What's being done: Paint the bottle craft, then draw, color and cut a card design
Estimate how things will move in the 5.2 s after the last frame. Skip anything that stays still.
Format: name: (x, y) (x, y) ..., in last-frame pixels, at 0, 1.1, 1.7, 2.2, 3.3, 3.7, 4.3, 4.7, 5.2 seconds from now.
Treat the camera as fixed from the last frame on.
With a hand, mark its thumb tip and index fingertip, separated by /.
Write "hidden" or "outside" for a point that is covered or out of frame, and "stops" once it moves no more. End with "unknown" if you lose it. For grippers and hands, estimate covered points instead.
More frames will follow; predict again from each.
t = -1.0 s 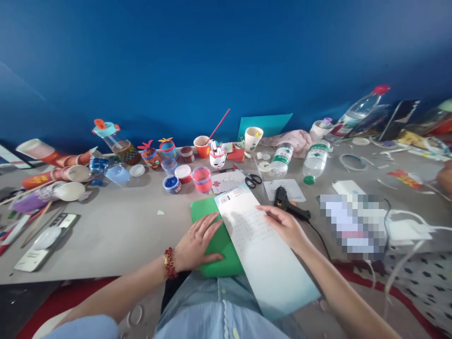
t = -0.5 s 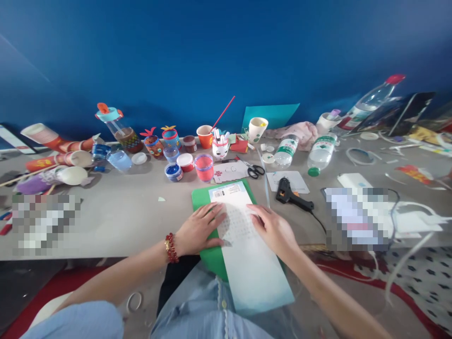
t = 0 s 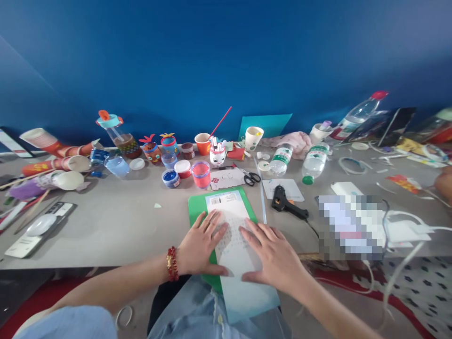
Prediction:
long white printed paper: (238, 250) (241, 241) (237, 237) (237, 237) (237, 237) (237, 237) (237, 237) (229, 230) (228, 227)
green sheet: (227, 239) (232, 239) (231, 235) (231, 235) (231, 235) (231, 235) (231, 235) (224, 228) (223, 227)
pen: (241, 171) hidden (233, 171) (234, 194) (231, 206) (231, 210) (233, 210) (229, 203) (240, 192)
black pen cap: hidden hidden hidden (231, 210) (215, 204) (214, 209) (215, 211) (212, 200) (223, 190)
clear tub of pink-red clay: (201, 174) (201, 174) (201, 174) (198, 166) (193, 152) stops
white card with red knot logo: (226, 178) (226, 178) (226, 178) (226, 178) (227, 174) (236, 175) (245, 174) stops
black-handled scissors: (251, 178) (251, 178) (251, 178) (251, 178) (251, 178) (259, 178) (268, 178) stops
left hand: (228, 278)/(228, 225) (232, 265)/(229, 218) (210, 202)/(200, 180) (203, 172)/(188, 147) (217, 186)/(219, 181) (233, 191)/(230, 179) (236, 178)/(239, 174) (221, 262)/(224, 237) (228, 276)/(235, 238)
right hand: (242, 276)/(241, 231) (224, 169)/(222, 170) (233, 174)/(233, 171) (235, 200)/(237, 199) (221, 205)/(215, 204) (221, 209)/(214, 208) (223, 209)/(215, 209) (219, 202)/(210, 200) (230, 188)/(225, 189)

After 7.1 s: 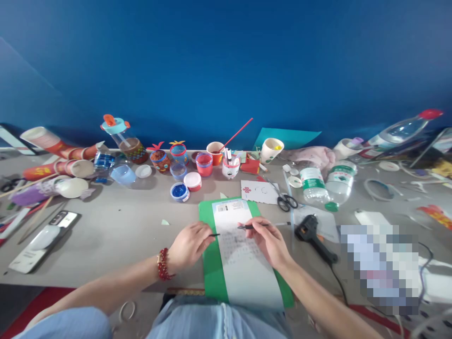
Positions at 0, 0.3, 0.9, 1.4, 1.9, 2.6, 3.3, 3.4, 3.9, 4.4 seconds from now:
pen: (260, 225) (261, 223) (242, 212) stops
black pen cap: (215, 234) (226, 250) (232, 246) stops
left hand: (214, 237)/(212, 243) (225, 251)/(222, 249) (229, 249)/(226, 244) (228, 251)/(225, 246) (228, 251)/(224, 246) stops
right hand: (254, 223)/(249, 225) (253, 219)/(247, 219) (230, 212)/(229, 211) (230, 213)/(229, 212) (233, 212)/(232, 215) (230, 214)/(228, 214) (230, 213)/(229, 214) (230, 213)/(229, 214) (230, 213)/(228, 215) (229, 215)/(225, 214)

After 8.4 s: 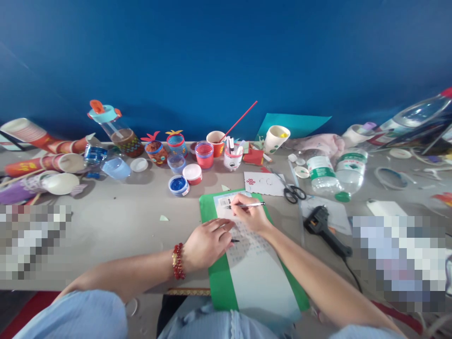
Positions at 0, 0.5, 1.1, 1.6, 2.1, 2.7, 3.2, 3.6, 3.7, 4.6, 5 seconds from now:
pen: (246, 205) (249, 206) (252, 206) (252, 206) (255, 202) (254, 204) (257, 206) stops
right hand: (235, 206)/(236, 212) (239, 207)/(240, 213) (241, 208)/(245, 214) (242, 207)/(245, 214) (244, 205)/(244, 208) (243, 205)/(243, 204) (244, 209)/(245, 211) (244, 210)/(246, 213) (244, 210)/(245, 214) (246, 207)/(246, 209) (246, 207)/(246, 210)

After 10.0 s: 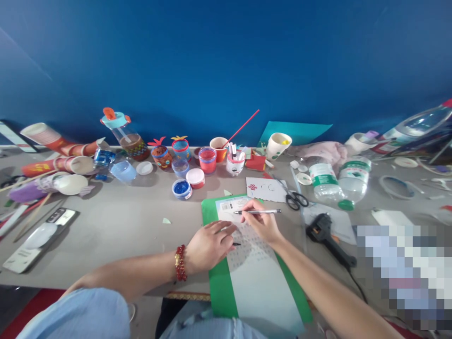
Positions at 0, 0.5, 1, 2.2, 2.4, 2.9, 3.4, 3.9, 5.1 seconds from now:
pen: (257, 212) (249, 206) (247, 207) (247, 207) (247, 207) (248, 206) (250, 206) stops

